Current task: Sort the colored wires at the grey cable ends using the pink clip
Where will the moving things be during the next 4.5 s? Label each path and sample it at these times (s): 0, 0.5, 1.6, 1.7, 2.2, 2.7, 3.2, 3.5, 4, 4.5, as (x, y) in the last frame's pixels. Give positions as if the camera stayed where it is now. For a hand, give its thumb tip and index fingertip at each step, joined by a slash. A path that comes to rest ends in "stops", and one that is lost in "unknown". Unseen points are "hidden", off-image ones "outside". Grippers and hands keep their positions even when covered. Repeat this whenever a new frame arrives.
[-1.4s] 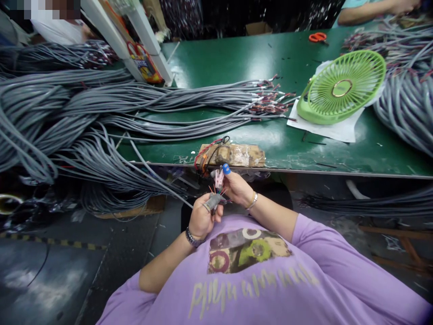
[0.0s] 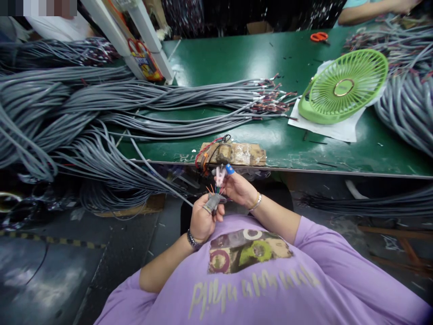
right hand: (226, 164)/(217, 173) (226, 167)/(220, 176) (225, 164)/(215, 173) (222, 166)/(215, 173) (225, 162)/(215, 174) (226, 162)/(215, 172) (225, 169)/(216, 178) (224, 166)/(214, 175) (226, 163)/(216, 173) (217, 194)/(221, 195)

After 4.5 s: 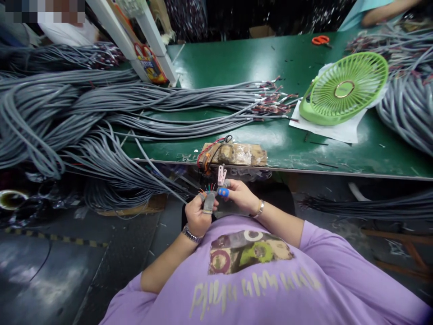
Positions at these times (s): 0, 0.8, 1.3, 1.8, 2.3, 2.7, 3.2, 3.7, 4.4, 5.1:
grey cable with colored wire ends: (209, 197) (208, 199) (210, 198) (216, 203) (212, 199) (211, 199) (206, 197) (210, 198) (207, 198) (211, 195)
left hand: (213, 199)/(215, 197) (218, 198)/(219, 199) (216, 196)/(216, 199) (228, 203)/(225, 207) (218, 196)/(219, 200) (218, 197)/(218, 202) (211, 194)/(213, 199) (215, 195)/(217, 202) (212, 195)/(212, 200) (217, 192)/(218, 198)
right hand: (219, 192)/(222, 193) (219, 189)/(228, 192) (222, 182)/(228, 188) (222, 188)/(227, 189) (222, 197)/(223, 194) (215, 192)/(220, 192) (216, 191)/(223, 192) (214, 190)/(219, 192) (228, 179)/(228, 184) (226, 164)/(217, 176)

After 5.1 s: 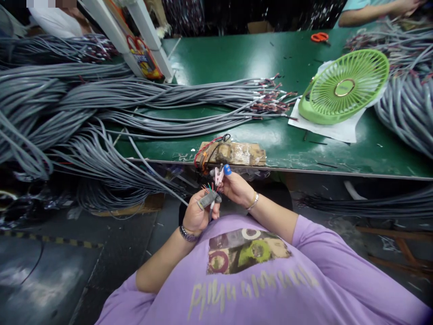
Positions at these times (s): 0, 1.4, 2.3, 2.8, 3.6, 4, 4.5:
left hand: (214, 194)/(215, 199) (217, 195)/(217, 198) (210, 194)/(211, 197) (211, 197)/(212, 200) (216, 198)/(217, 203) (222, 200)/(223, 206) (217, 195)/(221, 201)
right hand: (224, 164)/(215, 176) (224, 159)/(215, 173) (222, 164)/(214, 172) (227, 163)/(215, 180) (222, 193)/(222, 192) (219, 192)/(223, 193) (223, 164)/(213, 175)

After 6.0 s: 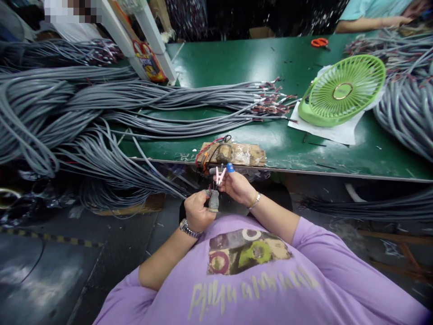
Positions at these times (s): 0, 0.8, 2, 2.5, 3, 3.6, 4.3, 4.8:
left hand: (214, 197)/(214, 199) (210, 197)/(213, 199) (199, 141)/(200, 131) (201, 140)/(204, 131) (204, 136)/(206, 128) (200, 139)/(206, 126) (198, 140)/(199, 136) (191, 134)/(191, 134)
right hand: (226, 162)/(218, 176) (233, 163)/(221, 174) (268, 140)/(263, 142) (270, 140)/(265, 142) unknown

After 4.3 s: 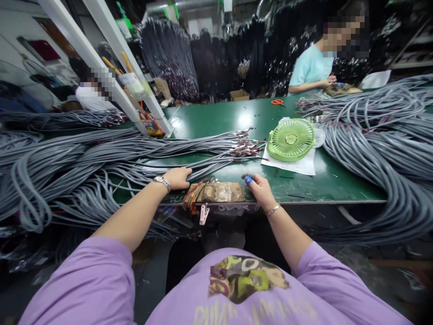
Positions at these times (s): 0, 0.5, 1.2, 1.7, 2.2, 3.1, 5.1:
bunch of grey cables: (180, 175) (176, 174) (155, 198) (197, 222) (190, 276) (183, 284) (178, 262)
left hand: (187, 183)/(189, 178) (180, 179)/(180, 178) (158, 206)/(157, 202) (199, 231)/(198, 231) (207, 278)/(203, 276) (198, 280)/(205, 281) (195, 247)/(197, 237)
right hand: (246, 178)/(242, 178) (246, 178)/(243, 178) (248, 177)/(245, 176) (281, 168)/(273, 169) (300, 202)/(298, 204) (185, 275)/(190, 272) (194, 260)/(201, 247)

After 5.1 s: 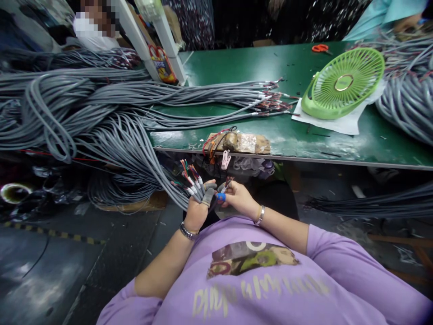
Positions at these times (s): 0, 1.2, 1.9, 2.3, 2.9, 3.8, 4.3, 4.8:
bunch of grey cables: (200, 197) (210, 195) (201, 193) (205, 193) (205, 195) (200, 194) stops
left hand: (215, 189)/(216, 183) (227, 195)/(225, 203) (217, 188)/(217, 193) (221, 191)/(222, 201) (223, 194)/(223, 200) (217, 189)/(218, 195) (215, 188)/(215, 195) (214, 188)/(214, 194)
right hand: (214, 199)/(220, 192) (214, 188)/(222, 188) (218, 185)/(221, 185) (218, 189)/(222, 189) (214, 189)/(220, 189) (215, 185)/(221, 188) (216, 189)/(222, 189) (217, 190)/(221, 190)

